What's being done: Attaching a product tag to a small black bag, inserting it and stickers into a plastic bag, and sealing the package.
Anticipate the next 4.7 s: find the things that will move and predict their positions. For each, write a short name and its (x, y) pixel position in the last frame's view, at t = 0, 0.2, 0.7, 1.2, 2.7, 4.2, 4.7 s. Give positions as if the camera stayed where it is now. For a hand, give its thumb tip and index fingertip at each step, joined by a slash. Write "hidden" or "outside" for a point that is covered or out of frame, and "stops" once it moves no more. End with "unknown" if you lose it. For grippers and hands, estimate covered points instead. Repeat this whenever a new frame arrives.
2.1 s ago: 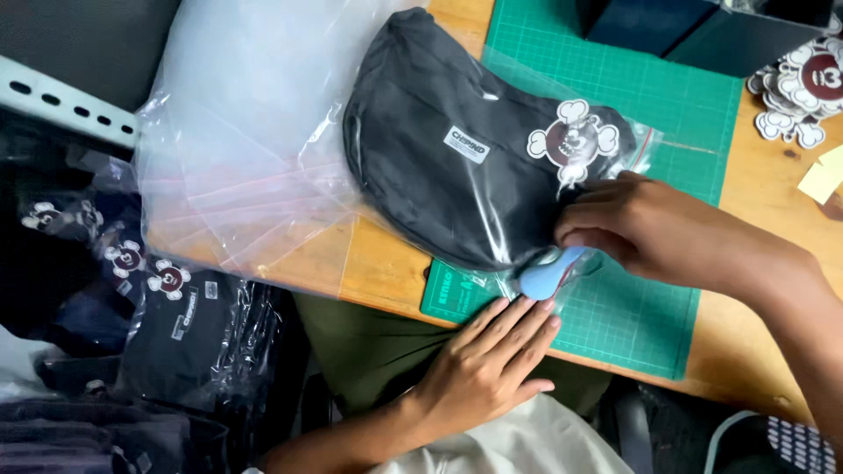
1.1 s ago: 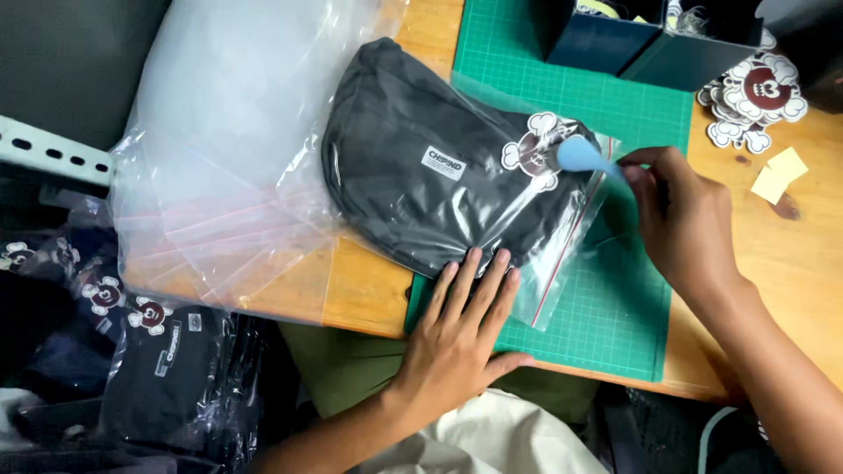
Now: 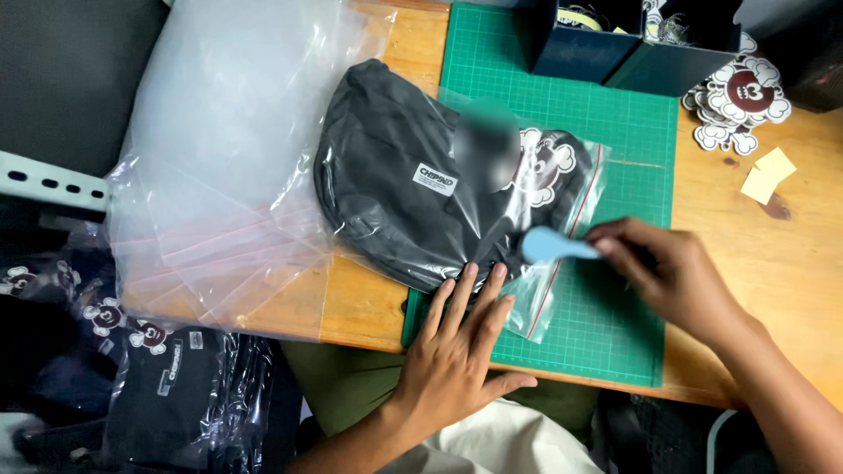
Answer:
black pouch with skull tag in clear zip bag: (448, 184) (451, 189) (472, 204) (485, 206) (513, 202) stops
light blue brush: (569, 248) (647, 148) (483, 247) (498, 141) (424, 250) (432, 284) (457, 216)
left hand: (542, 384)/(510, 296) (561, 392)/(522, 294) (594, 392)/(570, 301) (612, 408)/(594, 310) (351, 281)/(352, 296) (337, 290)/(334, 313) (468, 328)/(435, 259)
right hand: (602, 251)/(589, 245) (687, 154)/(677, 156) (508, 238)/(496, 243) (524, 139)/(519, 136) (449, 240)/(437, 235) (445, 269)/(448, 274) (482, 207)/(474, 202)

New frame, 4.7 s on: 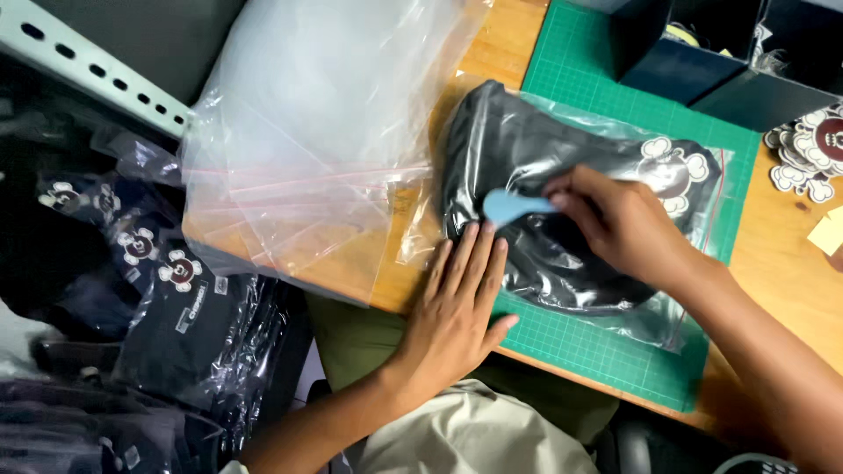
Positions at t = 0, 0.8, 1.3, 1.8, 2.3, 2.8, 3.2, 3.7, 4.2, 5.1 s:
black pouch with skull tag in clear zip bag: (574, 208) (565, 211) (560, 219) (560, 213) (572, 211) (578, 216) (571, 212) stops
light blue brush: (529, 205) (630, 146) (583, 250) (639, 294) (561, 159) (510, 192) (581, 205) (717, 189) outside outside
left hand: (521, 316)/(506, 241) (538, 223)/(515, 149) (536, 190)/(547, 140) (553, 209)/(548, 139) (505, 137)/(532, 111) (470, 111)/(518, 94) (514, 122)/(576, 102) (612, 226)/(652, 184) (717, 278)/(696, 272) (665, 237)/(648, 232)
right hand: (558, 200)/(550, 194) (661, 148)/(655, 147) (619, 253)/(609, 253) (679, 301)/(670, 303) (585, 162)/(583, 155) (537, 193)/(532, 188) (627, 212)/(613, 196) (779, 207)/(756, 201) outside (770, 12)/(763, 11)

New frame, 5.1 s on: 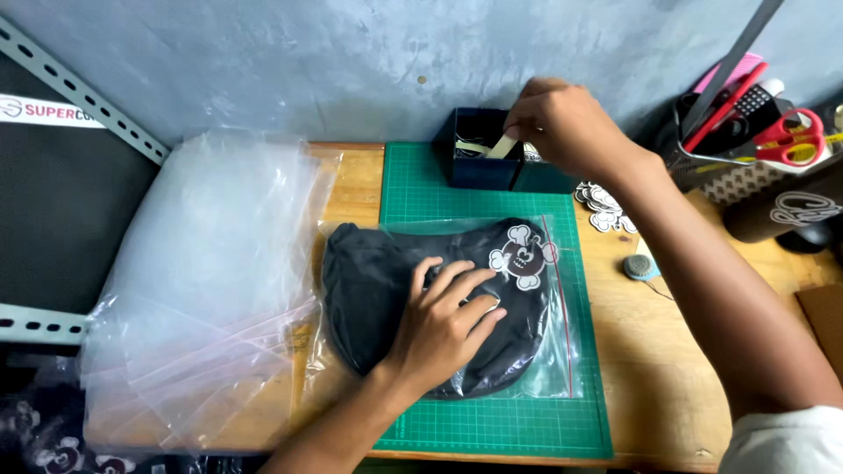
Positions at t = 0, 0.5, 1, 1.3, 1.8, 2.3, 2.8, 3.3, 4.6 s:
long black CHIPIND sticker: (502, 146) (577, 227) (626, 209) (627, 215) (629, 225) (631, 233) stops
long black CHIPIND sticker: hidden (479, 148) (479, 148) (479, 148) (479, 149) (521, 108) (615, 230) (541, 315) (500, 309)
left hand: (503, 309)/(491, 308) (523, 336)/(544, 324) (528, 338)/(560, 328) (527, 343)/(542, 330) (525, 347)/(535, 326) (521, 337)/(527, 314) (522, 331)/(530, 308) (536, 333)/(544, 311) (525, 328)/(538, 307)
right hand: (512, 130)/(508, 130) (622, 246)/(615, 235) (666, 222)/(664, 217) (666, 169)/(682, 190) (501, 147)/(499, 140) (539, 91)/(527, 102) (616, 219)/(633, 225) (555, 313)/(559, 321) (553, 314)/(543, 313)

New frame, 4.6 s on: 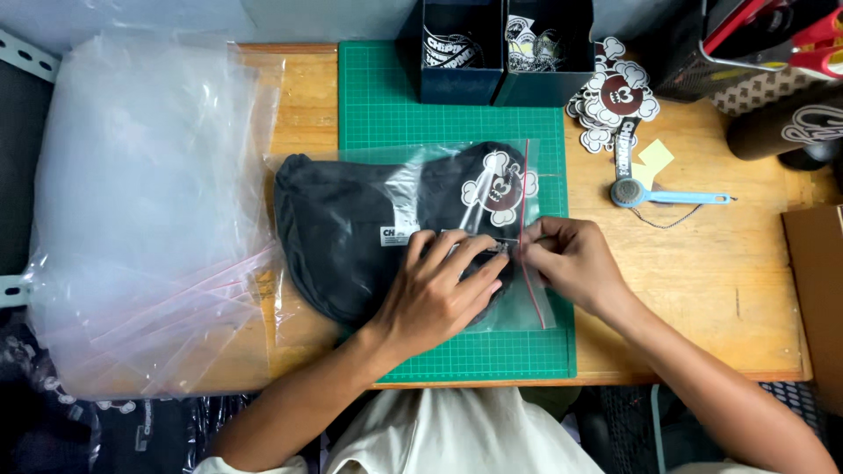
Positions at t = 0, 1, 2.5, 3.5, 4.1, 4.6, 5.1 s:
small square white logo sticker: hidden hidden hidden hidden outside outside (588, 150)
left hand: (495, 279)/(509, 257) (483, 279)/(487, 261) (482, 285)/(484, 267) (479, 279)/(479, 270) (480, 281)/(481, 264) stops
right hand: (527, 252)/(517, 251) (543, 27)/(556, 23) (565, 7)/(556, 10) outside outside outside (567, 164)/(588, 144)

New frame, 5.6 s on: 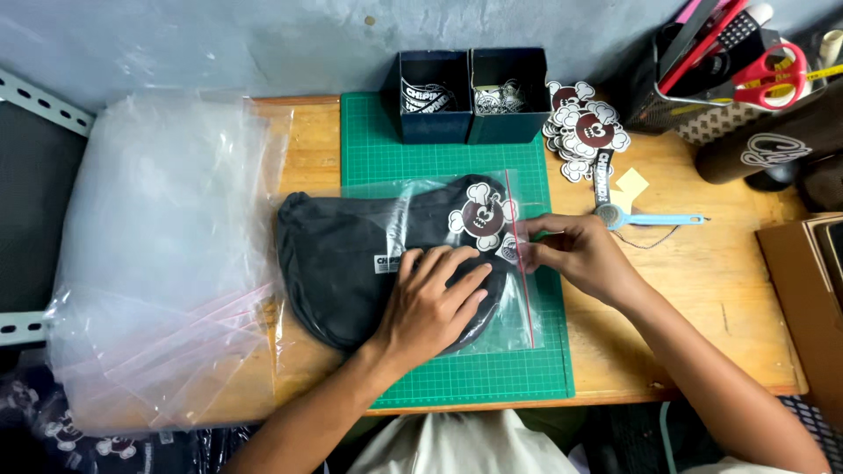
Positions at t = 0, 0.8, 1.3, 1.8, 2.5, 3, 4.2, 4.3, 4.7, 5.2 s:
black pouch with skull tag in clear zip bag: (402, 267) (433, 272) (457, 282) (421, 277) (403, 273) (402, 279) stops
small square white logo sticker: (510, 248) hidden hidden (472, 278) stops
left hand: (484, 289)/(490, 269) (520, 306)/(533, 261) (535, 316)/(538, 260) (506, 198)/(508, 160) (497, 169)/(501, 167) (496, 170)/(499, 168) (509, 170)/(514, 164) (509, 170)/(512, 163) (508, 172)/(514, 165) (510, 171)/(510, 173)
right hand: (524, 251)/(513, 235) (548, 234)/(536, 220) (531, 252)/(511, 227) (521, 254)/(527, 205) (507, 189)/(506, 189) (506, 185)/(502, 191) (512, 203)/(511, 211) (512, 201)/(512, 210) (512, 189)/(510, 193) (523, 283)/(529, 298)

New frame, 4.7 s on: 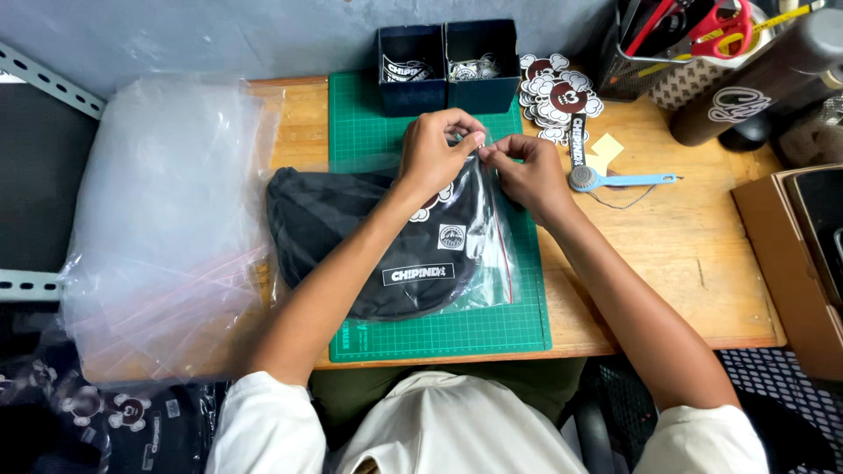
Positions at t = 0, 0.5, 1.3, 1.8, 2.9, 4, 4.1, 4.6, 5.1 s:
black pouch with skull tag in clear zip bag: (385, 240) (382, 240) (384, 229) (381, 218) (381, 228) (378, 234) (378, 235) (383, 239) (380, 242)
left hand: (481, 134)/(486, 127) (483, 132)/(482, 133) (408, 247)/(399, 193) (404, 262)/(389, 199) (484, 304)/(497, 318) (500, 314)/(498, 324) (501, 313)/(498, 333) (508, 319)/(496, 330) (507, 320)/(509, 328)
right hand: (486, 151)/(485, 155) (496, 236)/(501, 251) (400, 278)/(408, 202) (399, 262)/(410, 195) (512, 298)/(509, 295) (501, 287)/(509, 298) (500, 279)/(506, 290) (496, 211)/(497, 221) (487, 178)/(495, 198)

